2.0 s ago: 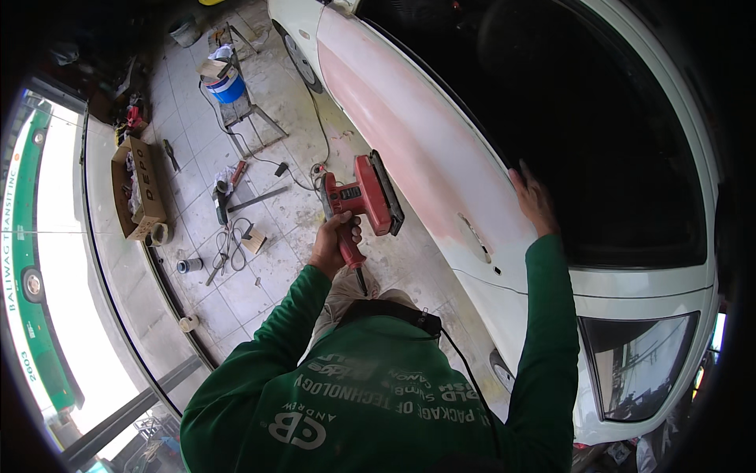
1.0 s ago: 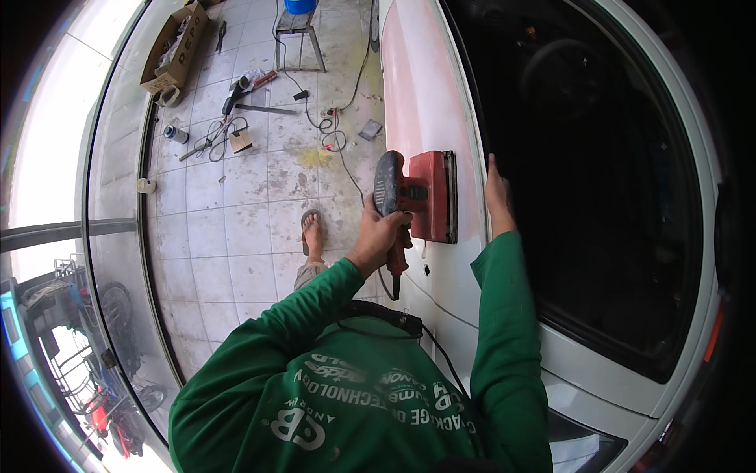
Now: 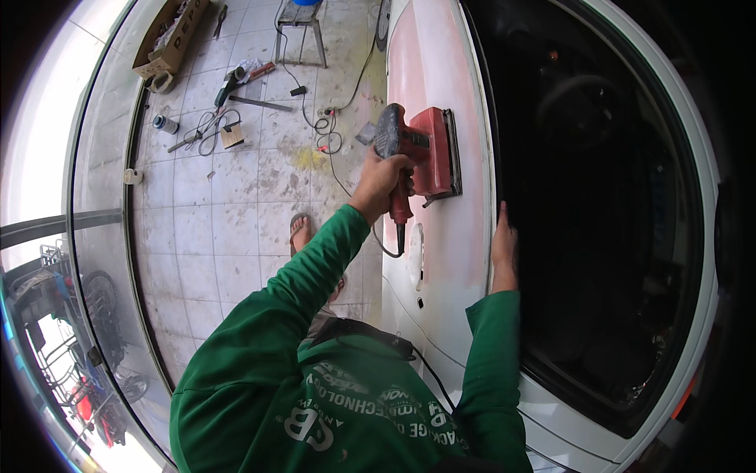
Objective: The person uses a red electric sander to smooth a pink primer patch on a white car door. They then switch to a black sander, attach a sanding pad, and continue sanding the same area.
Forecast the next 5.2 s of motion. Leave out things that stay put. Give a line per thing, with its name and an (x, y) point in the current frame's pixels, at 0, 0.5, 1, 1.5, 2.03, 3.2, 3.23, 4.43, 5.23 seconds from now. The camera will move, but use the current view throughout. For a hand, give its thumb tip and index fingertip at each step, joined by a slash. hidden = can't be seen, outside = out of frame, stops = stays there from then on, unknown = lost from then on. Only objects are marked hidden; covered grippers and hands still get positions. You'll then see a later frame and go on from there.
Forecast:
red electric sander: (418, 154) (418, 154) (417, 144) (402, 40) (403, 24) outside outside outside outside
left hand: (409, 159)/(402, 151) (412, 168)/(400, 147) (415, 169)/(400, 150) (403, 57)/(392, 53) (401, 42)/(389, 39) (400, 5)/(393, 4) (400, 5)/(393, 4) (199, 16)/(213, 14) outside
right hand: (502, 201)/(493, 218) (504, 194)/(492, 209) (528, 170)/(521, 188) (488, 52)/(490, 85) (491, 66)/(489, 91) (496, 75)/(492, 101) (496, 75)/(493, 101) (495, 67)/(507, 71) (330, 68)/(339, 74)

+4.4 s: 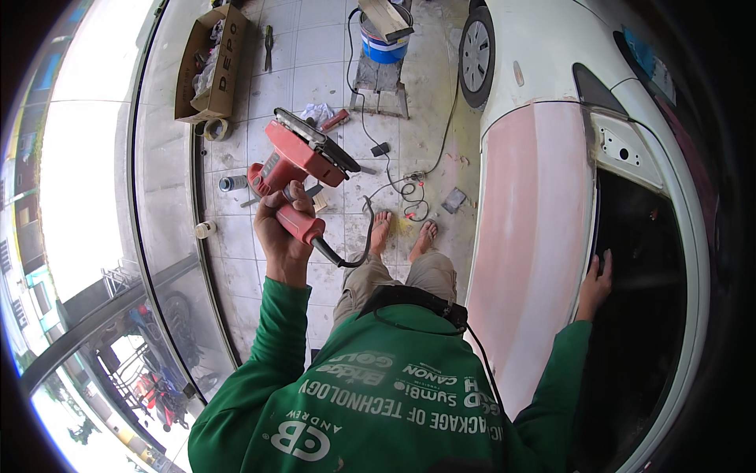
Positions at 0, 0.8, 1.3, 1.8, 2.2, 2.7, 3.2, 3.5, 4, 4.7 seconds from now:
red electric sander: (295, 163) (315, 97) (344, 137) (338, 155) (342, 152) (361, 85) (367, 69) stops
left hand: (277, 198)/(291, 178) (282, 159)/(306, 120) (327, 161)/(329, 152) (330, 176)/(335, 170) (339, 160)/(343, 156) (379, 88)/(363, 101) (392, 67)/(367, 85) (406, 120)/(393, 120) (387, 307)/(385, 305) (317, 204)/(311, 209)
right hand: (594, 255)/(603, 249) (442, 232)/(448, 229) (518, 175)/(523, 212) (420, 146)/(429, 182) (488, 85)/(484, 115) (488, 75)/(498, 82) (481, 144)/(487, 129) (473, 169)/(471, 153) (471, 237)/(469, 228) (460, 301)/(465, 306)

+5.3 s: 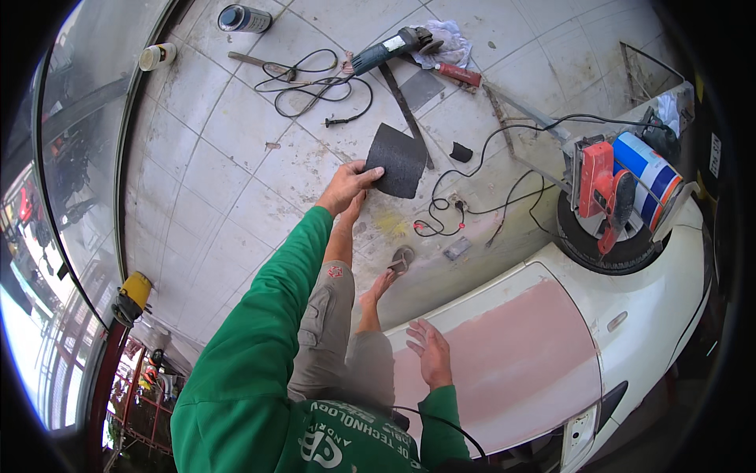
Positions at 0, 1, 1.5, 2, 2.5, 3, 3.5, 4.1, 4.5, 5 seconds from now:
black palm sander: (660, 136) (660, 136) (660, 136) (655, 130) (646, 55) (617, 355) outside outside outside outside
new black sandpaper sheet: (396, 161) (531, 420) (555, 376) (488, 379) (486, 384) (554, 379) (511, 465) outside outside outside
worn speckled sandpaper sheet: hidden hidden hidden hidden hidden (630, 337) (609, 444) outside outside outside
left hand: (379, 172)/(378, 176) (541, 447)/(549, 437) (639, 267)/(623, 254) (650, 137)/(658, 113) (647, 57)/(626, 35) (647, 324)/(639, 344) outside outside outside outside
right hand: (437, 330)/(422, 321) (540, 452)/(565, 429) (569, 387)/(573, 375) (495, 387)/(498, 376) (497, 384)/(516, 369) (546, 403)/(554, 392) outside/(554, 466) outside outside outside

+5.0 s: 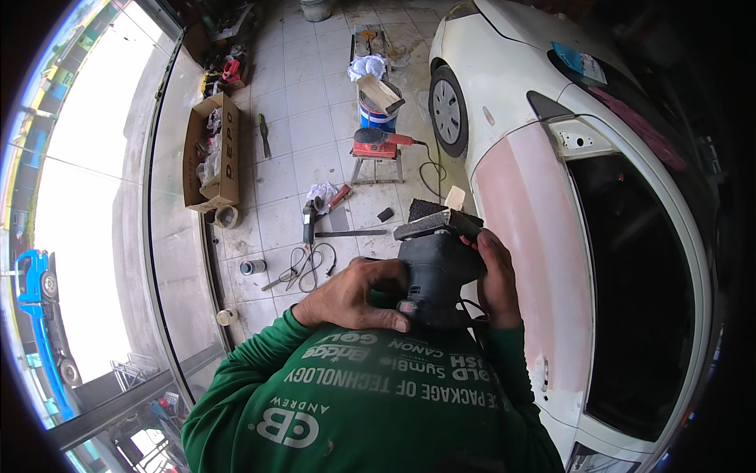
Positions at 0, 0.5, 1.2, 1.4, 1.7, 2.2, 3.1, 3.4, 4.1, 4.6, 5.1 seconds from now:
black palm sander: (437, 266) (417, 276) (451, 278) (450, 280) (466, 261) (460, 255) (452, 248) (446, 250) (444, 258) (441, 263) (438, 260)
new black sandpaper sheet: (431, 208) (410, 222) (441, 194) (434, 193) (432, 190) (413, 186) (406, 183) (400, 189) (406, 192) (399, 198) (394, 199)
worn speckled sandpaper sheet: (442, 218) (426, 229) (476, 261) (470, 259) (498, 245) (480, 233) (472, 223) (466, 224) (470, 235) (464, 237) (458, 236)
left hand: (405, 331)/(405, 291) (378, 272)/(380, 237) (439, 279)/(445, 234) (436, 285)/(436, 236) (462, 273)/(464, 222) (448, 274)/(446, 227) (439, 251)/(434, 218) (435, 251)/(425, 218) (421, 239)/(421, 224) (410, 251)/(419, 233) (412, 250)/(417, 234)
right hand: (480, 235)/(459, 229) (453, 255)/(445, 246) (529, 264)/(498, 228) (491, 278)/(498, 236) (508, 239)/(476, 217) (486, 219)/(460, 204) (488, 213)/(456, 198) (484, 215)/(448, 200) (486, 224)/(453, 209) (482, 222)/(446, 209) (478, 219)/(444, 212)

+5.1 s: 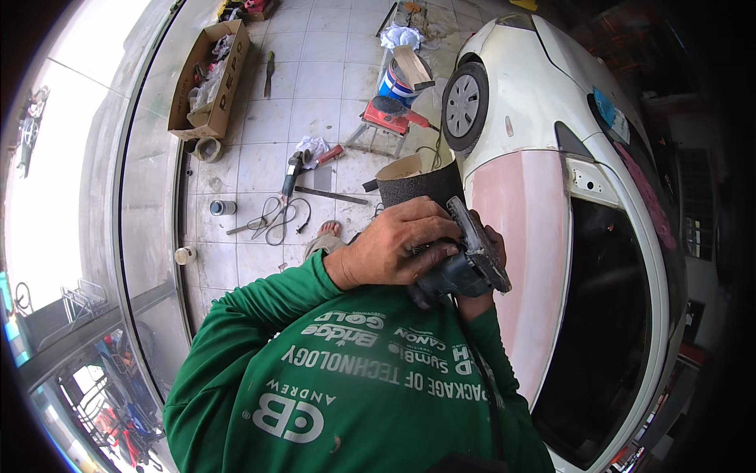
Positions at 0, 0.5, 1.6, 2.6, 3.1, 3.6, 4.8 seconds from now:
black palm sander: (462, 263) (436, 242) (442, 235) (461, 249) (447, 234) (457, 239) (443, 224)
new black sandpaper sheet: (419, 183) (438, 169) hidden hidden hidden hidden hidden
worn speckled sandpaper sheet: (482, 242) (453, 218) (460, 205) (477, 225) (462, 207) (472, 212) (452, 198)
left hand: (442, 247)/(456, 233) (437, 255)/(431, 201) (426, 221)/(425, 185) (441, 247)/(429, 229) (437, 224)/(425, 212) (444, 231)/(433, 216) (429, 221)/(417, 223)
right hand: (496, 228)/(467, 212) (489, 209)/(460, 194) (469, 253)/(485, 243) (455, 280)/(460, 290) (475, 249)/(473, 248) (475, 247)/(480, 253) (431, 246)/(450, 198)

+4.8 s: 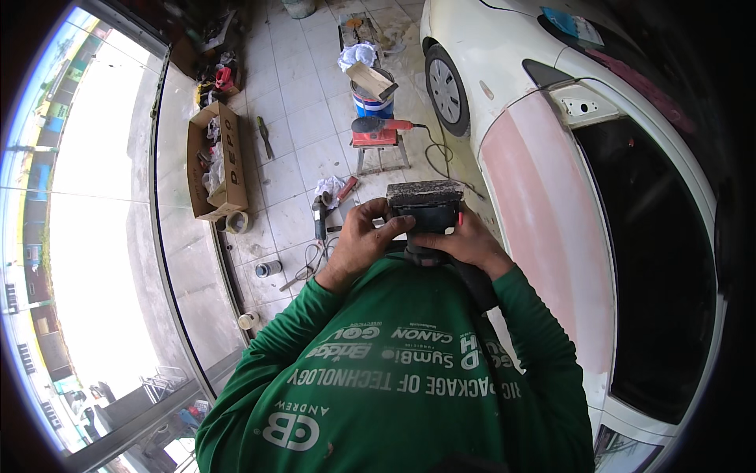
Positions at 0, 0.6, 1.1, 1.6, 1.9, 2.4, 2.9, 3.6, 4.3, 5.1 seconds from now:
black palm sander: (425, 219) (414, 229) (460, 191) (507, 150) (469, 201) (408, 241) (432, 258) (431, 275) (440, 268) (439, 264)
worn speckled sandpaper sheet: (424, 190) (394, 166) (429, 137) (475, 73) (447, 112) (399, 166) (427, 205) (415, 204) (436, 216) (334, 162)
left hand: (407, 222)/(399, 228) (375, 160)/(377, 165) (374, 174)/(386, 171) (449, 142)/(443, 132) (418, 177)/(427, 157) (363, 227)/(385, 195) (382, 238)/(398, 201) (397, 258)/(408, 227) (376, 248)/(403, 210) (308, 172)/(318, 177)
right hand: (417, 245)/(430, 190) (415, 256)/(433, 180) (463, 205)/(459, 178) (513, 174)/(503, 144) (467, 238)/(490, 147) (455, 231)/(443, 191) (475, 228)/(459, 215) (473, 254)/(465, 221) (473, 254)/(457, 201) (462, 275)/(446, 219)

